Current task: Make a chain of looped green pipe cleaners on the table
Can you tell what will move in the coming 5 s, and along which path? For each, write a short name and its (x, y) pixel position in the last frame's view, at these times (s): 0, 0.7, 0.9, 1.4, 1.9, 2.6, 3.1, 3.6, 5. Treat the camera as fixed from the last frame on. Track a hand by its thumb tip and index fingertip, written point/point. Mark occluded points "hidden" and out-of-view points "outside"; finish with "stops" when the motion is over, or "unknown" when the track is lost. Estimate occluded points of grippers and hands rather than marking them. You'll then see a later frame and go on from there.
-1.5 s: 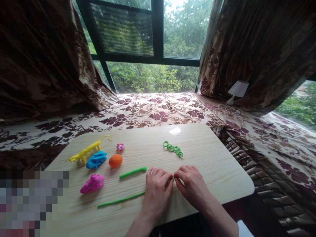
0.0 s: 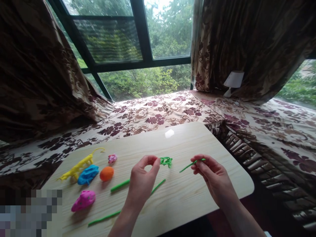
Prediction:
chain of green loops: (165, 162) (147, 188) (147, 188) (152, 191) (146, 198) (140, 207) (145, 202) (147, 200) (149, 205)
short thin green strand: (192, 164) (150, 184) (150, 185) (155, 180) (151, 184) (147, 191) hidden hidden hidden
left hand: (159, 161)/(160, 161) (139, 180)/(142, 180) (141, 182)/(144, 182) (145, 190)/(148, 185) (143, 186)/(142, 178) (142, 184)/(138, 177) (148, 188)/(146, 181) (144, 189)/(146, 185) (148, 191)/(148, 190)
right hand: (198, 163)/(196, 158) (158, 184)/(154, 181) (155, 187)/(149, 183) (159, 183)/(158, 180) (155, 187)/(155, 179) (149, 193)/(145, 192) (151, 192)/(146, 192) (154, 184)/(154, 179) (155, 188)/(151, 195)

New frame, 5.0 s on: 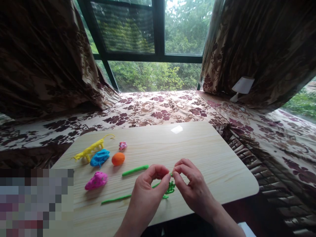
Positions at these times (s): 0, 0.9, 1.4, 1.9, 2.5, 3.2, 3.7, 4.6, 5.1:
chain of green loops: (170, 188) (169, 182) (171, 183) (173, 179) (181, 170) (187, 150) (188, 153) stops
left hand: (170, 176)/(169, 175) (170, 173)/(173, 173) (173, 178)/(176, 171) (173, 176)/(175, 175) (181, 152)/(183, 151) (147, 162)/(148, 160) (143, 191)/(148, 186) (143, 192)/(148, 191) (149, 186)/(153, 180)
right hand: (176, 174)/(173, 179) (179, 173)/(176, 171) (179, 175)/(177, 178) (180, 178)/(179, 179) (191, 176)/(185, 162) (198, 153)/(195, 152) (161, 180)/(159, 185) (151, 190)/(150, 195) (196, 173)/(190, 169)

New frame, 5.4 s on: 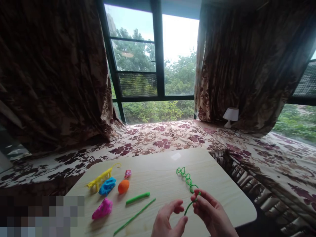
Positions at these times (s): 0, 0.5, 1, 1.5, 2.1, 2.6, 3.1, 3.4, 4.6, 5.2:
chain of green loops: (187, 179) (187, 179) (187, 179) (188, 177) (185, 177) (184, 179) (184, 178) (183, 180) (183, 183) (182, 184)
short thin green strand: (192, 203) (196, 188) (205, 184) (204, 177) (198, 179) (194, 182) (195, 185) (194, 184) (191, 183) (191, 189)
left hand: (183, 216)/(181, 204) (190, 196)/(189, 196) (198, 190)/(198, 190) (196, 187)/(199, 190) (188, 188)/(188, 186) (186, 187)/(186, 187) (187, 188)/(187, 188) (187, 188)/(187, 187) (184, 191)/(184, 186) (182, 186)/(182, 184)
right hand: (200, 198)/(196, 192) (202, 185)/(200, 181) (206, 183)/(204, 183) (205, 175)/(205, 176) (197, 178)/(196, 179) (192, 182)/(192, 183) (188, 187)/(191, 176) (190, 184)/(192, 176) (188, 186)/(188, 182) (186, 191)/(184, 188)

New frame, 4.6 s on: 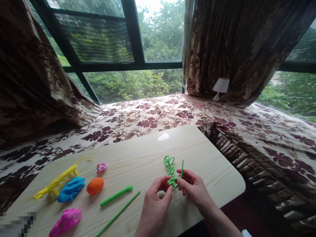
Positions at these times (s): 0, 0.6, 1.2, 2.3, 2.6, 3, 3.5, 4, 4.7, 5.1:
chain of green loops: (171, 171) (170, 173) (169, 174) (170, 176) (170, 176) (170, 176) (169, 177) (169, 178) (168, 178) (162, 188)
short thin green strand: (181, 174) (181, 184) (179, 185) (174, 184) (173, 185) (172, 188) hidden hidden hidden hidden
left hand: (172, 187)/(173, 179) (170, 183)/(170, 178) (167, 183)/(167, 180) (168, 183)/(170, 181) (170, 185)/(171, 177) (167, 185)/(169, 179) (167, 185)/(169, 179) (168, 186)/(170, 180) (158, 183)/(158, 181) (153, 206)/(156, 202)
right hand: (178, 179)/(177, 172) (174, 186)/(172, 181) (173, 184)/(170, 178) (180, 183)/(176, 182) (178, 182)/(176, 177) (177, 180)/(174, 178) (172, 185)/(169, 185) (173, 185)/(171, 187) (175, 193)/(173, 194) (158, 184)/(158, 189)

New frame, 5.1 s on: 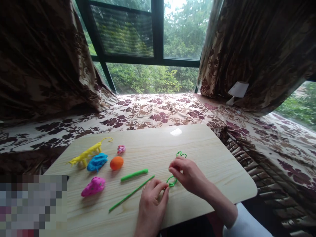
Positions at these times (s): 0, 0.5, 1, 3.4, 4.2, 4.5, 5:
chain of green loops: (173, 176) (175, 174) (169, 173) (192, 142) stops
long thin green strand: (132, 194) (132, 194) (132, 194) (141, 190) (162, 187) (161, 186) (160, 185)
left hand: (168, 188)/(171, 185) (162, 197)/(167, 196) (158, 182)/(161, 187) (137, 197)/(135, 195) (160, 187)/(163, 192) (161, 187)/(163, 195) (162, 186)/(164, 193)
right hand: (176, 170)/(175, 174) (145, 172)/(143, 174) (161, 161)/(155, 159) (209, 150)/(208, 147) (169, 188)/(166, 191) (167, 188)/(163, 189) (168, 179)/(167, 185)

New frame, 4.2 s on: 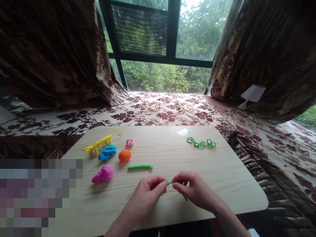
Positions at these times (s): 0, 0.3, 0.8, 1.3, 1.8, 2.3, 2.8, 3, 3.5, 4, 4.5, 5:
chain of green loops: (201, 144) (201, 144) (201, 144) (201, 144) (201, 144) (204, 142) (206, 146) (200, 153) (195, 157) (196, 160) stops
long thin green strand: (169, 183) (168, 182) (168, 180) (155, 182) (159, 180) stops
short thin green strand: hidden hidden (182, 188) (178, 170) (183, 171) (222, 168) (220, 165) (207, 164) (192, 165) (191, 167) (189, 169) (189, 169)
left hand: (168, 182)/(170, 188) (169, 182)/(169, 191) (170, 182)/(171, 189) (160, 179)/(162, 171) (174, 174)/(175, 167) (191, 134)/(187, 132) (194, 147)/(192, 147) (188, 158)/(186, 158) (184, 165)/(183, 163) (185, 169)/(186, 165) (187, 167)/(187, 165) (188, 165)/(189, 164)
right hand: (176, 185)/(173, 187) (174, 185)/(170, 185) (175, 176)/(174, 182) (186, 165)/(183, 162) (190, 167)/(189, 162) (229, 169)/(226, 164) (228, 168)/(226, 163) (213, 167)/(213, 163) (197, 168)/(193, 165) (196, 168)/(195, 165) (192, 172)/(189, 161) (193, 172)/(191, 171)

